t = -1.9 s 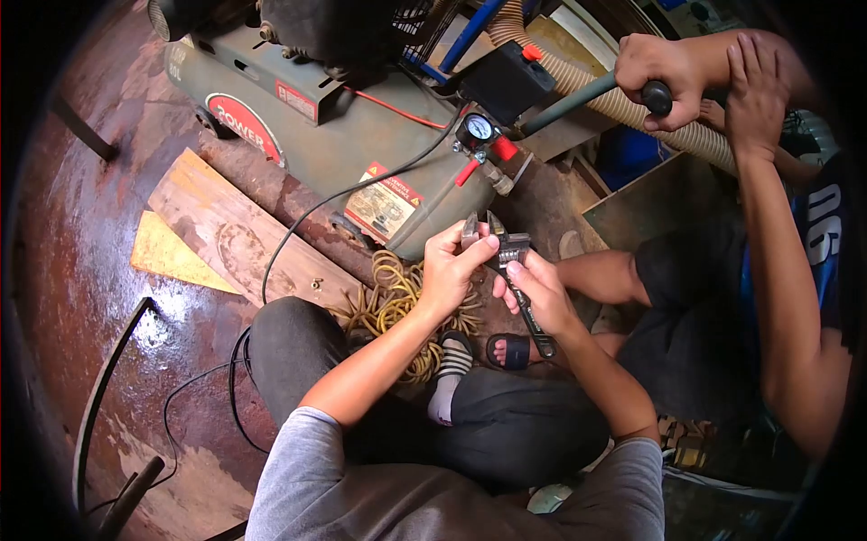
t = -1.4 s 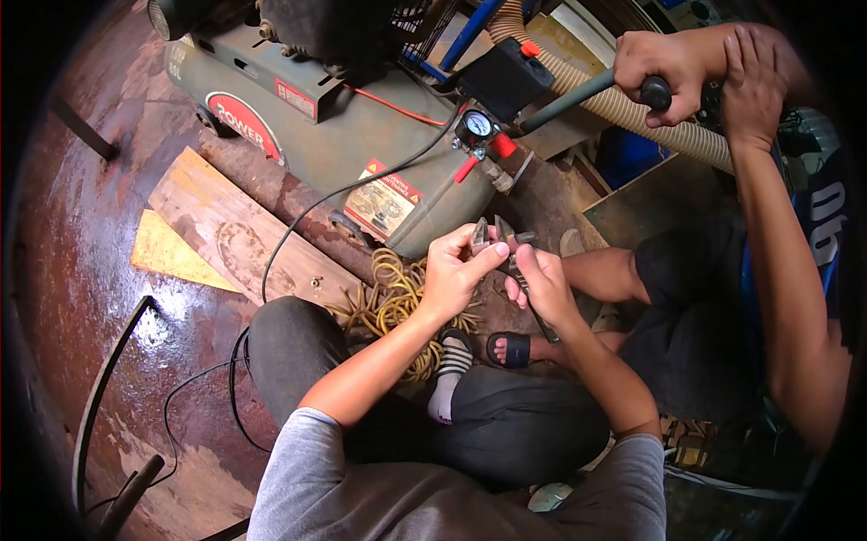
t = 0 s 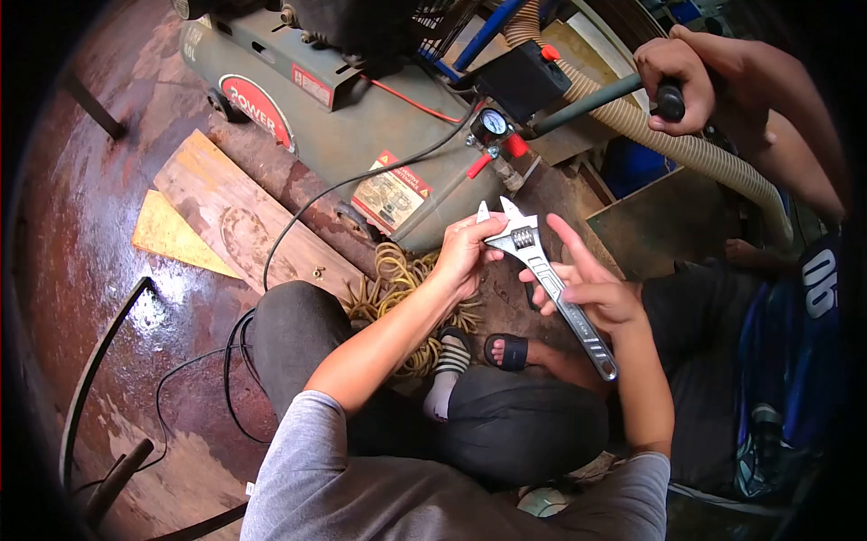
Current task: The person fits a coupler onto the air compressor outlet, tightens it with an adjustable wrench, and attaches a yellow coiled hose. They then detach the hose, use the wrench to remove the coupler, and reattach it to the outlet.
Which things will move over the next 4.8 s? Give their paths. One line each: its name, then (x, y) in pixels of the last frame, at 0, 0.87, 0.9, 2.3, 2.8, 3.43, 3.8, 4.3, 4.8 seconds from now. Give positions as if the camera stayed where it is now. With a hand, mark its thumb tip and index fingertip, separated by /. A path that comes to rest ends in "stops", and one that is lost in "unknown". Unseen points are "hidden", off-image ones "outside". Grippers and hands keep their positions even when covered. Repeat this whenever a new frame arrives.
adjustable wrench: (555, 288) (527, 282) (526, 281) (457, 248) (477, 245) (459, 233) stops
left hand: (499, 217)/(507, 217) (484, 173)/(509, 176) (480, 172)/(506, 175) (483, 177)/(505, 158) (495, 191)/(526, 171) (493, 178)/(509, 168) (485, 173)/(516, 165) (467, 199)/(509, 159) (482, 167)/(508, 154)
right hand: (564, 282)/(544, 229) (492, 287)/(517, 271) (490, 286)/(515, 271) (474, 247)/(474, 234) (495, 253)/(487, 251) (450, 236)/(454, 228) (444, 233)/(446, 229) stops

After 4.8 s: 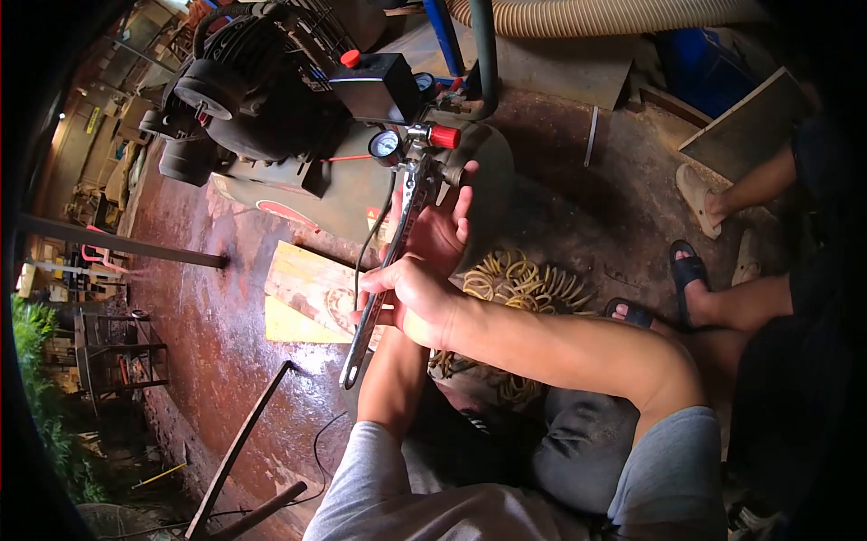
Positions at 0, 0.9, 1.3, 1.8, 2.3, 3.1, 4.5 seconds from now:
left hand: (395, 194)/(432, 157) (384, 192)/(425, 159) (387, 186)/(465, 180) (385, 191)/(464, 178) (387, 206)/(418, 202) (379, 234)/(415, 206) (397, 203)/(412, 201)
right hand: (364, 280)/(370, 271) (353, 275)/(369, 261) (349, 274)/(357, 270) (347, 273)/(356, 266) (350, 278)/(361, 267) (352, 276)/(363, 265) (342, 336)/(346, 293)

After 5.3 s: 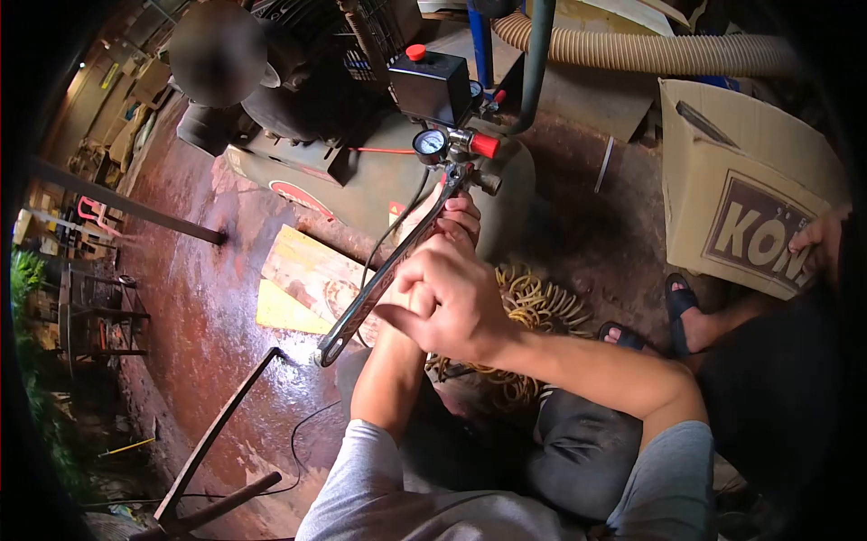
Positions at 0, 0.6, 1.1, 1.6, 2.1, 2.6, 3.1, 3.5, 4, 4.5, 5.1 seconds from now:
adjustable wrench: (394, 262) (343, 191) (436, 103) (436, 89) (431, 81) (428, 99) (443, 91) (456, 71) (478, 77) (480, 77) (472, 84)
right hand: (389, 315)/(400, 271) (312, 237)/(337, 175) (368, 44)/(363, 42) (375, 18)/(388, 15) (375, 10)/(379, 2) (364, 12)/(365, 17) (386, 19)/(396, 32) (423, 24)/outside (465, 18)/(473, 5) (469, 39)/(472, 30) (461, 35)/(466, 29)

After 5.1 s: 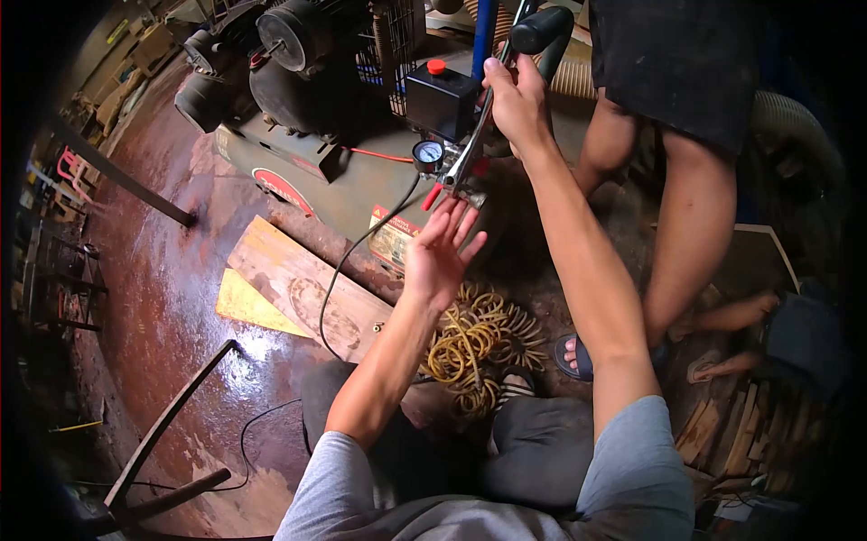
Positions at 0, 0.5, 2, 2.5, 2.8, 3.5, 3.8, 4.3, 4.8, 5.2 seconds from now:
adjustable wrench: (485, 108) (498, 107) (361, 107) (354, 220) (361, 234) (381, 129) (382, 92) (480, 89) (489, 103) (393, 58)
left hand: (442, 214)/(455, 197) (481, 188)/(462, 178) (444, 199)/(430, 195) (429, 206)/(419, 215) (441, 208)/(427, 215) (449, 190)/(429, 184) (448, 187)/(433, 180) (479, 167)/(458, 169) (481, 162)/(462, 165) (456, 186)/(437, 186)
right hand: (486, 62)/(490, 57) (498, 62)/(500, 60) (375, 135)/(369, 93) (353, 235)/(322, 200) (368, 245)/(326, 223) (415, 150)/(413, 88) (414, 123)/(424, 63) (472, 55)/(482, 40) (483, 52)/(473, 71) (404, 87)/(420, 42)

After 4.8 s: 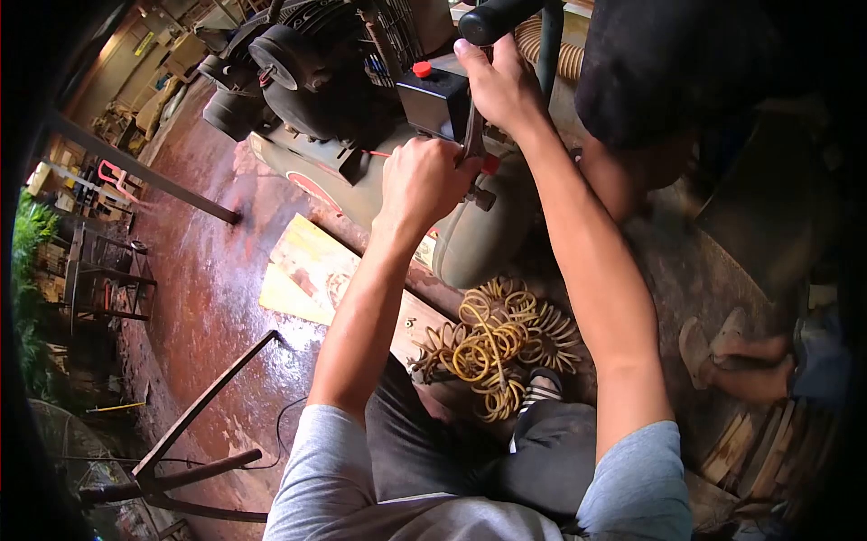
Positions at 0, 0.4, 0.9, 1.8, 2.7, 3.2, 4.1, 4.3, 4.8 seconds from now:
adjustable wrench: (475, 101) (356, 75) (354, 239) (352, 206) (441, 71) (470, 94) (409, 44) (339, 71) (349, 242)
left hand: (477, 164)/(460, 167) (448, 191)/(432, 191) (433, 220)/(436, 219) (434, 203)/(426, 200) (466, 169)/(448, 172) (475, 163)/(458, 166) (447, 164)/(440, 164) (445, 182)/(424, 168) (439, 219)/(424, 213)
right hand: (452, 49)/(453, 71) (355, 107)/(369, 57) (323, 261)/(284, 226) (345, 217)/(307, 179) (423, 66)/(443, 32) (454, 48)/(465, 40) (401, 64)/(422, 52) (344, 90)/(358, 47) (323, 266)/(291, 234)

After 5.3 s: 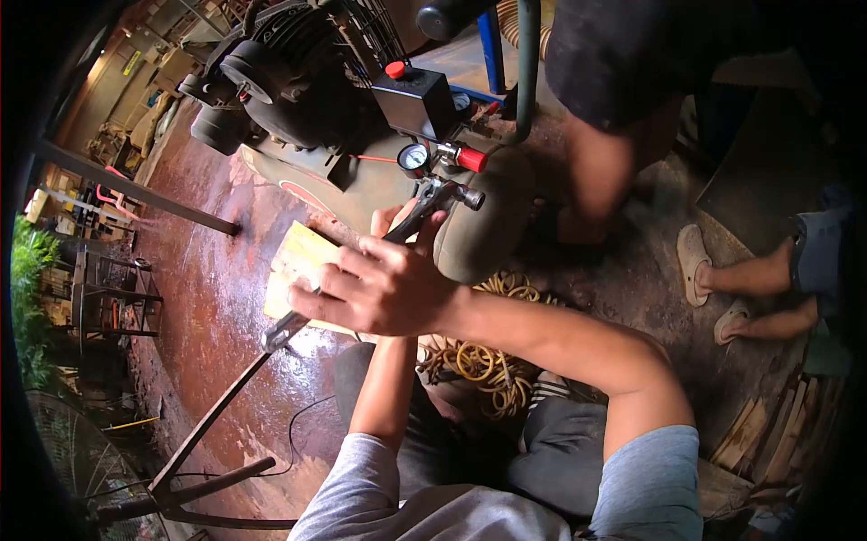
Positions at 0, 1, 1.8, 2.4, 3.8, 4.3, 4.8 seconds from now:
adjustable wrench: (363, 262) (353, 225) (354, 230) (351, 241) (304, 144) (380, 91) (415, 99)
left hand: (430, 215)/(412, 207) (439, 189)/(416, 174) (439, 194)/(415, 176) (435, 210)/(411, 197) (441, 191)/(419, 173) (428, 175)/(419, 158) (433, 173)/(415, 172)
right hand: (330, 304)/(296, 291) (324, 256)/(286, 213) (316, 271)/(283, 223) (314, 272)/(282, 241) (284, 171)/(306, 124) (322, 75)/(345, 105) (365, 61)/(386, 59)

